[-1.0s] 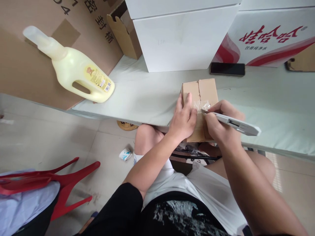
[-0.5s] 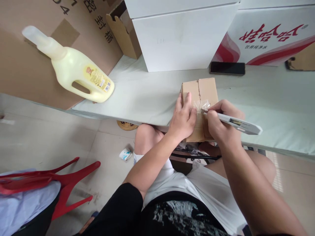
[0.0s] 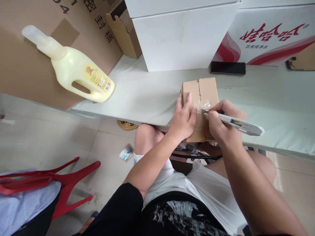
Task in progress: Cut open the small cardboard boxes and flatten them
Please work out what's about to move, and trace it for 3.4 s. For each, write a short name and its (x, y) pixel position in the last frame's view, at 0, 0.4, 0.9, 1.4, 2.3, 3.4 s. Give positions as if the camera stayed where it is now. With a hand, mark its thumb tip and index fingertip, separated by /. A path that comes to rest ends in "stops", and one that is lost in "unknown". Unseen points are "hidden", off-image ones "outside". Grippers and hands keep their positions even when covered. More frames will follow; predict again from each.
white utility knife: (236, 123) (237, 124) (239, 128) (244, 132) (268, 129) (248, 125)
small brown cardboard box: (200, 109) (200, 108) (200, 109) (201, 109) (202, 110) (186, 107)
right hand: (212, 114)/(210, 115) (213, 114)/(211, 117) (212, 117)/(212, 120) (216, 120)/(215, 123) (251, 115)/(254, 117) (233, 132)/(233, 125)

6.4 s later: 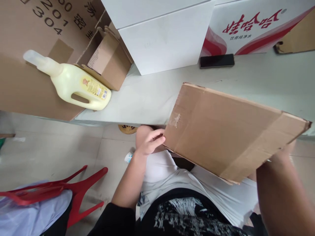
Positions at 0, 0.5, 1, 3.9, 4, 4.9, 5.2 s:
small brown cardboard box: (229, 133) (217, 150) (196, 118) (268, 44) stops
left hand: (164, 136)/(167, 135) (175, 128)/(182, 120) (155, 119)/(155, 119) (178, 124)/(175, 113) (178, 124)/(175, 113) (132, 97)/(132, 90) (107, 74)/(100, 64)

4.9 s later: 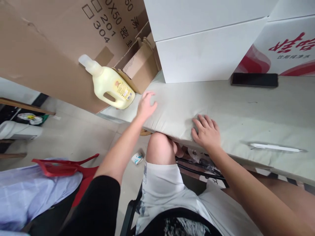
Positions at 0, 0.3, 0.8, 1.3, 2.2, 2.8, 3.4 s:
small brown cardboard box: (139, 68) (141, 68) (151, 78) (177, 99) (185, 101) (184, 105) (188, 107)
left hand: (155, 102)/(156, 96) (137, 77)/(133, 68) (146, 73)/(148, 72) (196, 120)/(202, 109) (214, 126)/(228, 110) (184, 108)/(189, 103) (168, 89)/(171, 92)
right hand: (194, 128)/(193, 120) (194, 128)/(193, 120) (194, 128)/(194, 120) (196, 129)/(195, 119) (205, 121)/(211, 106) (211, 106)/(201, 105) (205, 112)/(199, 104)

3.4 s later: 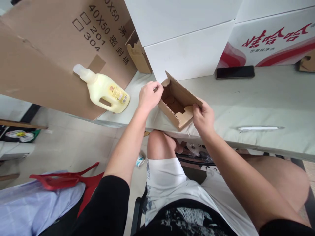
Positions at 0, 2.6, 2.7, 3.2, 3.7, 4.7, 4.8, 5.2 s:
white utility knife: (260, 128) (260, 128) (260, 128) (260, 128) (260, 128) (265, 106) (240, 105) (235, 108)
small brown cardboard box: (179, 102) (198, 112) (204, 108) (209, 110) stops
left hand: (159, 88)/(163, 91) (175, 111)/(183, 110) (185, 112)/(191, 113) (184, 112)/(183, 107) (204, 105)/(208, 98) (207, 107)/(204, 92) (208, 107)/(204, 90) (206, 104)/(202, 89)
right hand: (195, 105)/(189, 99) (214, 131)/(219, 117) (211, 133)/(215, 122) (197, 137)/(190, 132) (230, 137)/(224, 133) (245, 92)/(236, 95) (225, 95)/(220, 98) (215, 99)/(220, 101)

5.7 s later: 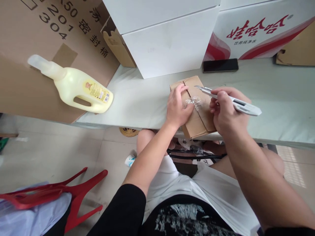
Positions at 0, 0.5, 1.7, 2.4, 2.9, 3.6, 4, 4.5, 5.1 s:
white utility knife: (230, 100) (217, 109) (216, 111) (216, 109) (216, 111) (215, 112) (218, 114) stops
left hand: (190, 102)/(187, 87) (187, 102)/(190, 96) stops
right hand: (215, 94)/(211, 93) (202, 107)/(206, 105) (201, 108)/(206, 107) (203, 108)/(207, 107) (205, 109)/(208, 109) (202, 110)/(207, 111) (206, 111)/(209, 113) (204, 111)/(209, 113) (204, 112)/(208, 114)

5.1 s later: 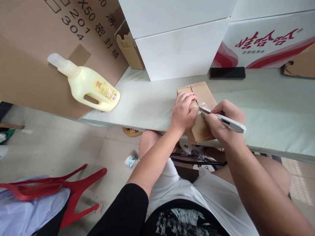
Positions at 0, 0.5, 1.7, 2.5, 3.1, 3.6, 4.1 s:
white utility knife: hidden hidden hidden hidden (255, 134) (239, 132) (254, 132)
small brown cardboard box: (198, 112) (199, 113) (199, 113) (200, 112) (203, 112) (202, 113) (191, 113)
left hand: (191, 106)/(196, 101) (192, 106)/(196, 101) (192, 106)/(196, 102) (191, 107)/(196, 101) (191, 106)/(195, 102) (193, 106)/(197, 106) (186, 110)/(184, 108)
right hand: (211, 117)/(216, 119) (215, 118)/(220, 120) (218, 115)/(224, 120) (231, 118)/(235, 125) (241, 126)/(244, 123) (239, 131)/(235, 123) (234, 134)/(234, 121)

